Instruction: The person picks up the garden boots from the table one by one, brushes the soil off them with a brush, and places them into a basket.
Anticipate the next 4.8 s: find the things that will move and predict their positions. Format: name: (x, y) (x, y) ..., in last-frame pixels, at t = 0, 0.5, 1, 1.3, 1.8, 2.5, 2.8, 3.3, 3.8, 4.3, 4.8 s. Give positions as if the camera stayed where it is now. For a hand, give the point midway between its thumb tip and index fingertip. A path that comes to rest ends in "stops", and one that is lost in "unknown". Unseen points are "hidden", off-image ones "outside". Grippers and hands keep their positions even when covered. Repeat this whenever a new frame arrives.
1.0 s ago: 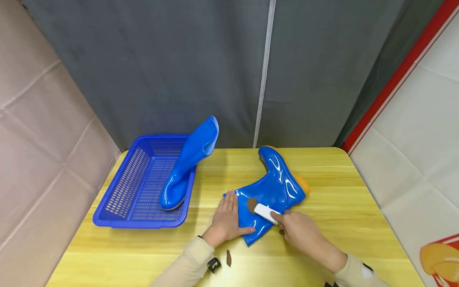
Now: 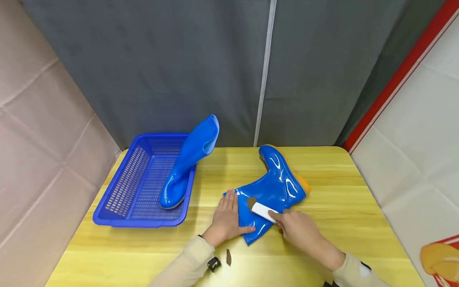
white cleaning brush: (265, 213) (278, 216) (270, 208) (266, 199) (263, 199) (262, 208) (265, 210) (276, 209) (255, 210) (269, 207) (256, 216)
brown soil clump: (252, 204) (262, 213) (254, 205) (255, 204) (252, 209) (251, 210) (251, 209) (252, 209) stops
right hand: (274, 220) (288, 224) (278, 217) (275, 209) (271, 210) (269, 217) (272, 219) (285, 220) (264, 218) (277, 215) (264, 225)

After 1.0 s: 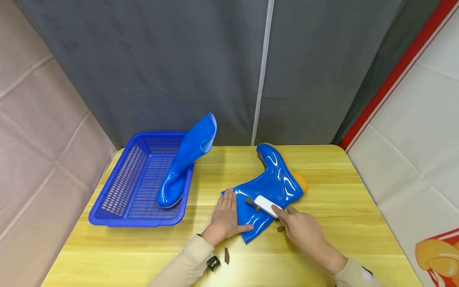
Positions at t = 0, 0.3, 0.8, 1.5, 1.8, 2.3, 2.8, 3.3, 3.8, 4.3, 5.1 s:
white cleaning brush: (268, 206) (264, 197) (260, 197) (260, 206) (263, 209) (274, 208) (253, 209) (267, 206) (254, 215) (263, 208) (260, 207)
right hand: (276, 216) (273, 207) (269, 208) (267, 215) (270, 217) (283, 218) (262, 216) (275, 213) (262, 223) (272, 217) (269, 218)

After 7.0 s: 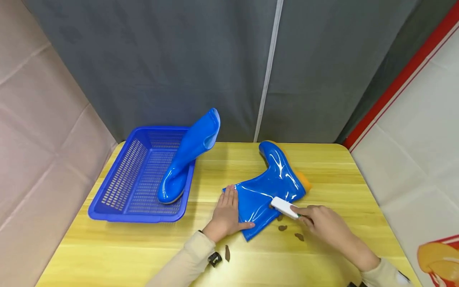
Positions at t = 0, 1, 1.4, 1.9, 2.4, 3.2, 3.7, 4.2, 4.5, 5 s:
white cleaning brush: (285, 208) (274, 203) (276, 197) (278, 202) (286, 208) (292, 209) (297, 211) (298, 207) (296, 205) (285, 199)
brown soil clump: (273, 206) (267, 205) (267, 203) (268, 205) (271, 209) (275, 209) (281, 211) (288, 217) (296, 217) (296, 217)
right hand: (294, 215) (283, 207) (284, 203) (287, 206) (295, 213) (301, 214) (306, 216) (307, 212) (305, 211) (294, 206)

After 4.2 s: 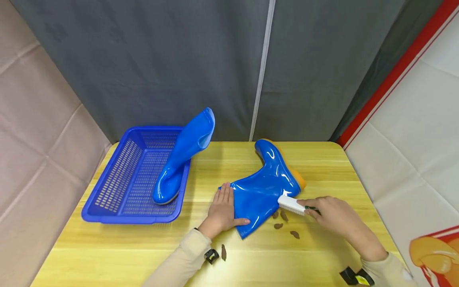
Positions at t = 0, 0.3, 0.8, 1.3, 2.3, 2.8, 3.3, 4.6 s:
blue rubber boot: (266, 187) (266, 187) (266, 187) (266, 186) (266, 180) (265, 177) (263, 169) (265, 164)
white cleaning brush: (293, 205) (291, 203) (280, 197) (280, 197) (282, 189) stops
right hand: (303, 210) (301, 208) (289, 204) (288, 202) (291, 196) (292, 196) (295, 192) (297, 197)

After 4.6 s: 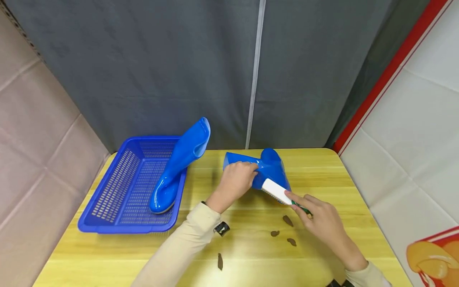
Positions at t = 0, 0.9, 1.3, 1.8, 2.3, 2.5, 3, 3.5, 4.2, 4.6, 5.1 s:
blue rubber boot: (260, 171) (259, 175) (260, 172) (259, 173) (256, 175) (256, 175) (256, 171) (256, 168) (256, 168) (255, 169) (262, 161)
white cleaning brush: (278, 192) (289, 190) (287, 188) (284, 189) (284, 189) (285, 189) (283, 187) (285, 188) (283, 189) (284, 187) (296, 176)
left hand: (258, 172) (253, 180) (255, 169) (259, 177) (256, 190) (256, 188) (255, 176) (261, 182) (258, 180) (258, 182) (246, 171)
right hand: (291, 203) (299, 200) (297, 197) (294, 198) (294, 198) (294, 198) (291, 196) (293, 197) (292, 197) (293, 195) (304, 183)

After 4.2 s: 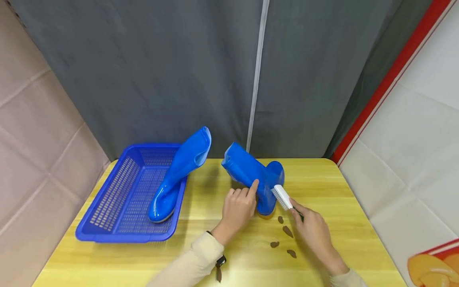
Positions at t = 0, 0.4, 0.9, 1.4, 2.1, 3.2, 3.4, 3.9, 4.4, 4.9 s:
blue rubber boot: (256, 177) (255, 178) (263, 170) (262, 171) (263, 180) (274, 168) (270, 170) (274, 174) (265, 174) (266, 177)
white cleaning brush: (283, 198) (284, 196) (296, 185) (290, 192) (284, 199) (288, 188) (288, 191) (281, 195) (279, 197) (278, 201)
left hand: (258, 189) (258, 190) (246, 180) (240, 182) (245, 176) (274, 184) (267, 181) (266, 178) (259, 170) (260, 174)
right hand: (292, 206) (293, 204) (304, 192) (298, 198) (287, 200) (295, 193) (296, 197) (289, 203) (287, 204) (284, 208)

